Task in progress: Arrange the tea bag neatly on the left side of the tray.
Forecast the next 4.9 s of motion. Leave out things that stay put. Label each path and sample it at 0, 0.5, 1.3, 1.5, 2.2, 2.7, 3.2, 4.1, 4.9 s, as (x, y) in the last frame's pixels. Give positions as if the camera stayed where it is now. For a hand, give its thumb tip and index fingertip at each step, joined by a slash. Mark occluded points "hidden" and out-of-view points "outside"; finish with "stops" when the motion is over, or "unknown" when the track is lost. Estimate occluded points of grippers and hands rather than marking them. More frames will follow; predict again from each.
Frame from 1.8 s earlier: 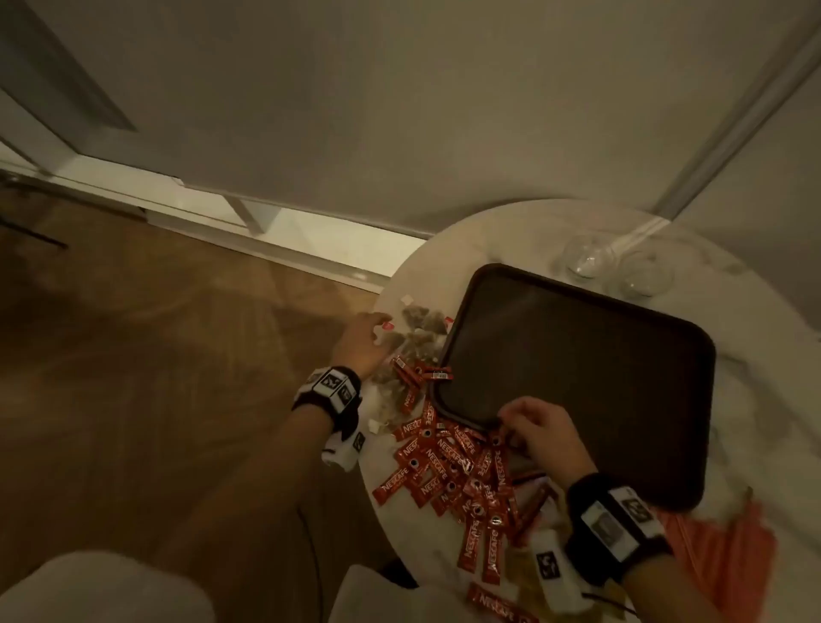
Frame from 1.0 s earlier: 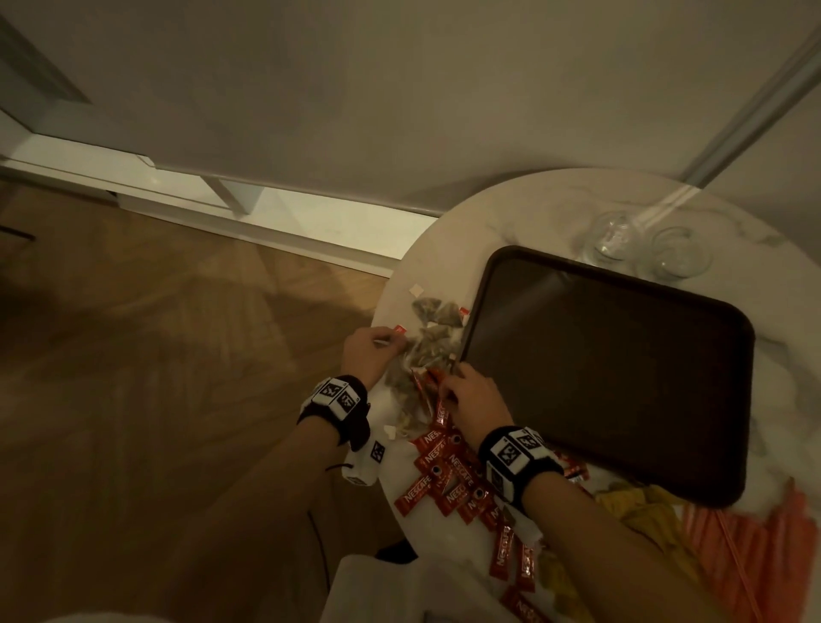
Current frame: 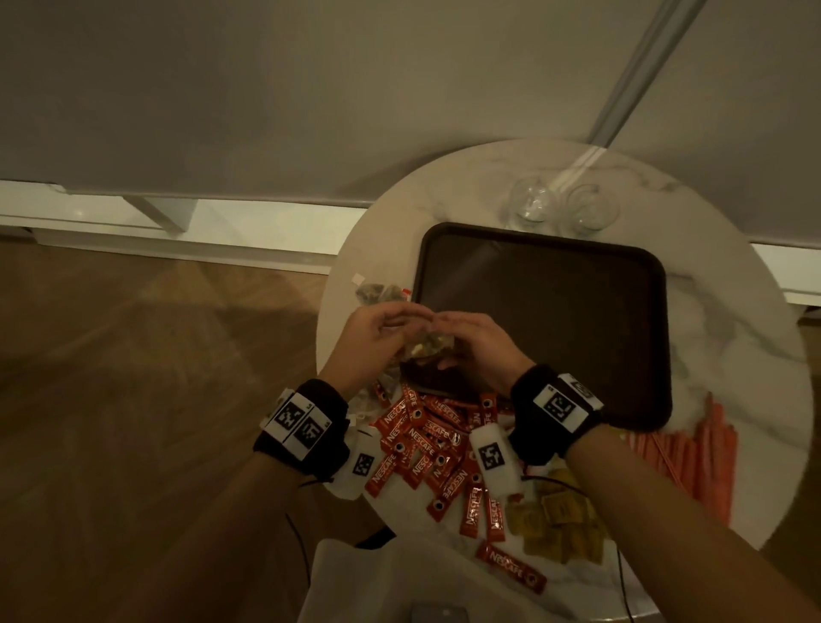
pyramid tea bag: (430, 344) (433, 320) (449, 317) (449, 290) (454, 235) (457, 241) stops
pyramid tea bag: (369, 294) (369, 294) (369, 294) (369, 294) (369, 294) (369, 294) (369, 294) (369, 294) (384, 251)
left hand: (419, 321)/(428, 313) (415, 306)/(424, 304) (450, 305)/(451, 297) (457, 282)/(454, 269) (453, 221)/(450, 222) (455, 233)/(453, 234) (456, 238)/(453, 237) (351, 281)/(355, 269) (392, 217)/(387, 229)
right hand: (435, 321)/(417, 324) (456, 328)/(443, 332) (460, 310)/(456, 304) (461, 288)/(457, 280) (457, 248)/(461, 246) (472, 253)/(467, 252) (470, 253)/(465, 249) (468, 272)/(463, 275) (415, 296)/(410, 264)

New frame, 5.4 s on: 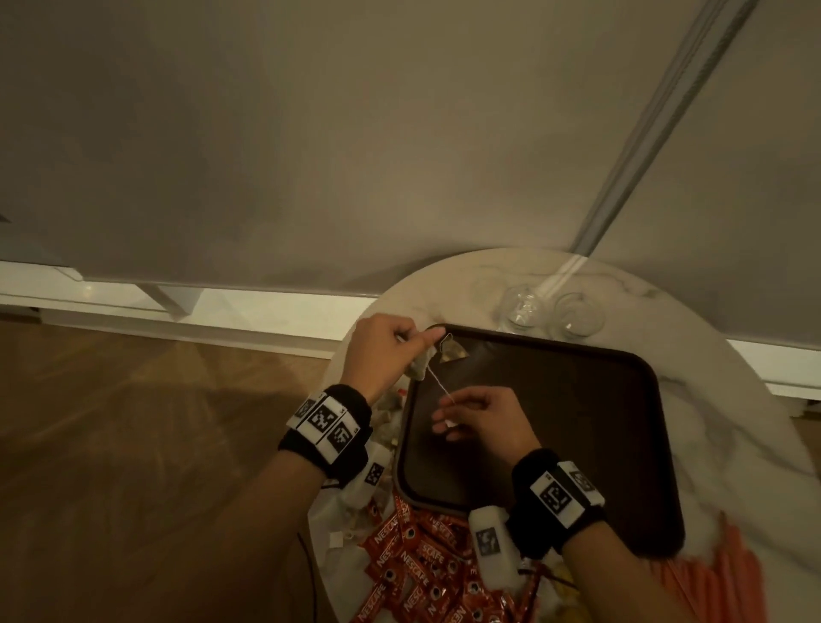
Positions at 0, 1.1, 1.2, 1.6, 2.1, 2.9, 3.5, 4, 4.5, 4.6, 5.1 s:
pyramid tea bag: (419, 362) (494, 364) (493, 364) (495, 361) (486, 356) (475, 351) (463, 353) (465, 353) stops
left hand: (441, 327)/(412, 358) (493, 344)/(490, 355) (495, 342)/(491, 354) (487, 354)/(487, 349) (481, 357)/(478, 358) (456, 350)/(451, 339) (447, 353)/(451, 333) (454, 355)/(453, 339) (454, 351)/(453, 336) (455, 350)/(453, 336) (368, 348)/(371, 347)
right hand: (447, 410)/(440, 405) (504, 367)/(491, 358) (511, 365)/(494, 355) (502, 365)/(495, 352) (493, 364)/(488, 356) (477, 352)/(479, 355) (468, 359)/(469, 352) (471, 362)/(474, 355) (481, 357)/(480, 355) stops

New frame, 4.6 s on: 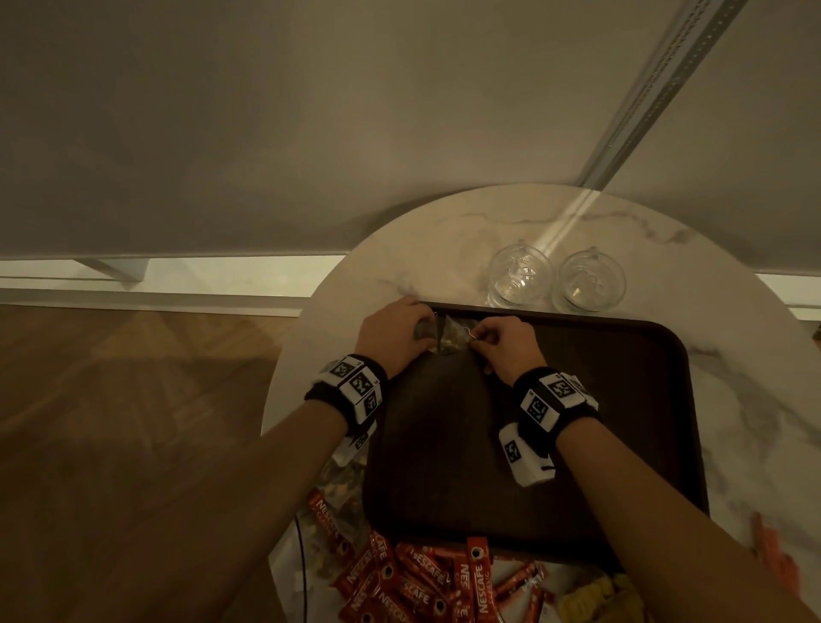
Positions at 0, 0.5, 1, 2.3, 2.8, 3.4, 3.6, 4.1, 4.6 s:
pyramid tea bag: hidden (348, 409) (349, 414) (443, 538) (464, 514) (439, 464) (419, 431) (416, 374) (413, 369)
left hand: (436, 336)/(434, 316) (321, 348)/(326, 345) (348, 402)/(344, 398) (448, 500)/(436, 500) (413, 480)/(415, 476) (422, 448)/(428, 447) (414, 414)/(415, 415) (415, 364)/(405, 360) (403, 374)/(413, 347)
right hand: (472, 341)/(469, 338) (470, 342)/(471, 338) (483, 358)/(482, 352) (465, 498)/(430, 479) (481, 493)/(456, 460) (467, 458)/(451, 452) (467, 438)/(451, 432) (451, 398)/(443, 393) (441, 385)/(439, 382)

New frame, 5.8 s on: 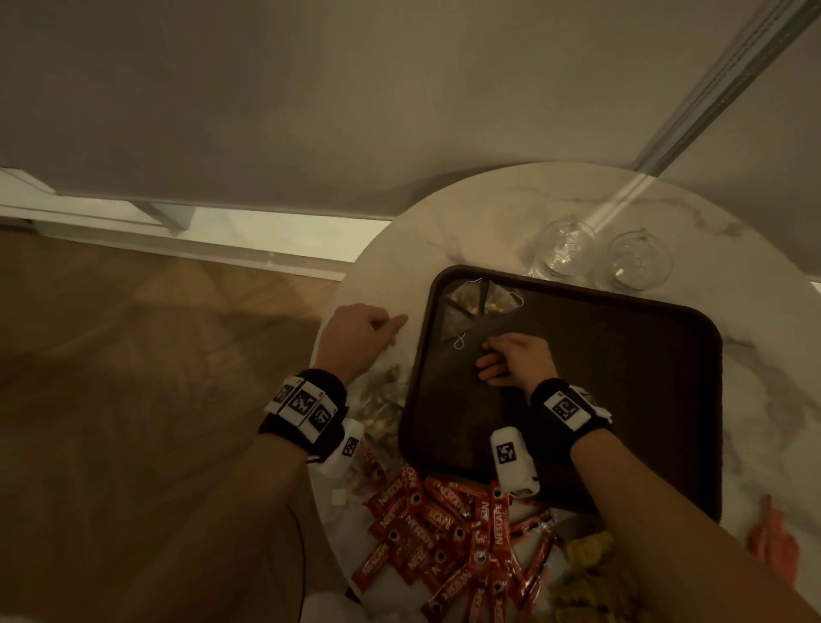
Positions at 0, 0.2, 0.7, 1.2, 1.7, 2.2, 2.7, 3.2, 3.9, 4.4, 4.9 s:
pyramid tea bag: hidden (382, 379) (389, 398) (458, 432) (494, 457) (494, 482) (527, 493) (560, 504) (527, 433) (512, 372) (507, 338)
left hand: (403, 314)/(389, 340) (359, 354)/(351, 376) (391, 366)/(383, 381) (450, 403)/(448, 429) (486, 447)/(498, 449) (476, 467)/(502, 462) (520, 476)/(527, 473) (529, 493)/(552, 496) (507, 428)/(519, 423) (517, 374)/(506, 357) (496, 350)/(498, 348)
right hand: (492, 338)/(481, 348) (502, 389)/(494, 373) (474, 454)/(494, 417) (443, 471)/(444, 429) (483, 555)/(471, 540) (531, 538)/(525, 526) (570, 503)/(527, 499) (576, 500)/(559, 489) (552, 438)/(534, 431) (514, 373)/(520, 366) (518, 335)/(527, 319)

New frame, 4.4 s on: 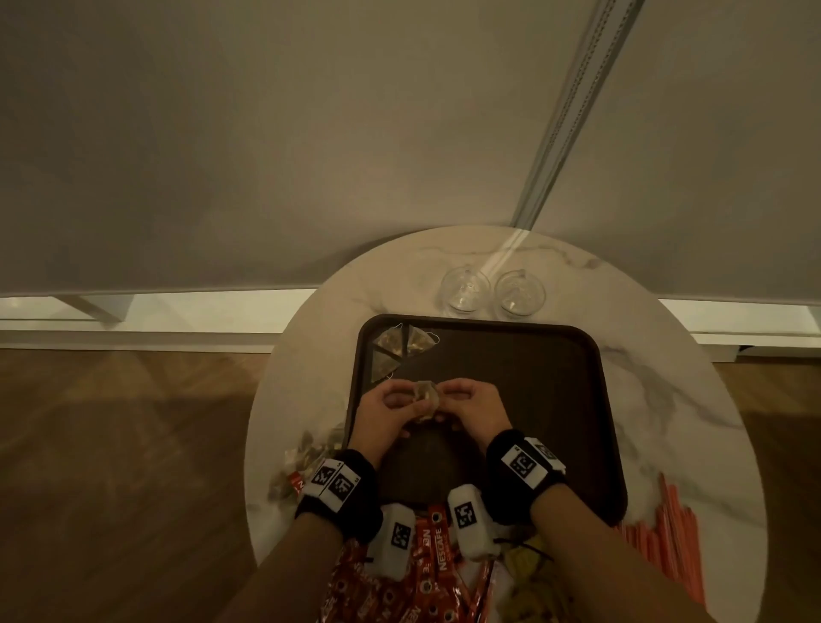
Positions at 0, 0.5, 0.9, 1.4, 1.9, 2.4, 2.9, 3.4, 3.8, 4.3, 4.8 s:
pyramid tea bag: (426, 399) (425, 375) (428, 375) (425, 367) (425, 369) (425, 371) (428, 370) (424, 368) (418, 362) (416, 370) (416, 370)
left hand: (429, 399)/(420, 387) (415, 385)/(417, 384) (423, 383)/(417, 365) (423, 378)/(414, 360) (419, 382)/(417, 358) (416, 377)/(417, 360) (417, 368)/(418, 364) (414, 365)/(416, 358) (385, 334)/(390, 313) (391, 343)/(399, 336) (387, 338)/(400, 333)
right hand: (428, 400)/(432, 392) (433, 369)/(440, 355) (422, 394)/(438, 382) (432, 374)/(437, 371) (423, 382)/(434, 378) (421, 379)/(435, 380) (424, 379)/(434, 381) (422, 380)/(430, 378) (415, 376)/(426, 367) (412, 351)/(417, 342) (432, 357)/(436, 351)

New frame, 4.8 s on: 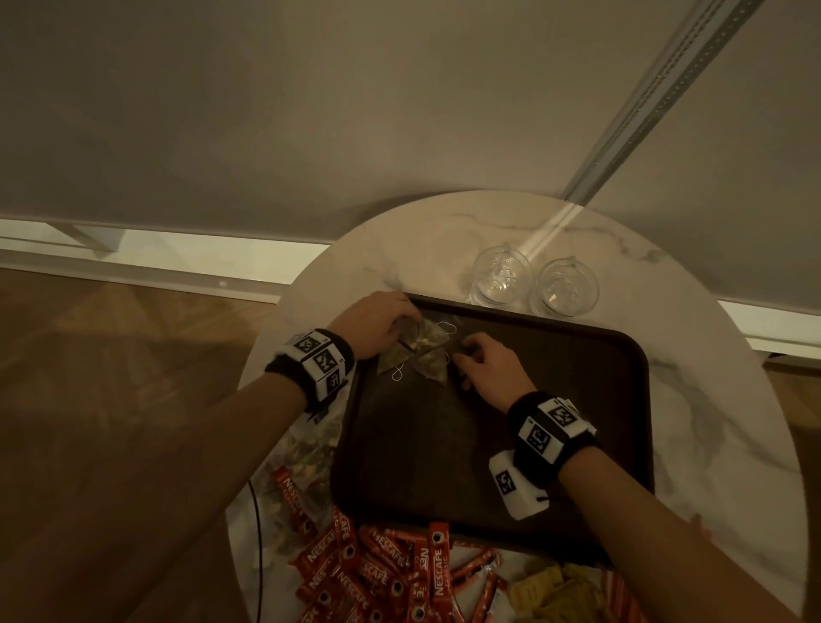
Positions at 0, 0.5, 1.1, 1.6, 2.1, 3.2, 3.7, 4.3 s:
pyramid tea bag: hidden hidden hidden hidden hidden (288, 474) (258, 534) (344, 446)
left hand: (403, 323)/(418, 318) (406, 340)/(387, 329) (405, 354)/(389, 318) (411, 353)/(403, 301) (402, 360)/(383, 305) (254, 492)/(241, 497) (253, 502)/(247, 533) (333, 440)/(329, 455)
right hand: (454, 352)/(457, 343) (423, 375)/(442, 358) (420, 369)/(439, 348) (432, 379)/(444, 316) (417, 373)/(437, 321) (391, 507)/(387, 497) (267, 564)/(254, 527) (393, 470)/(364, 461)

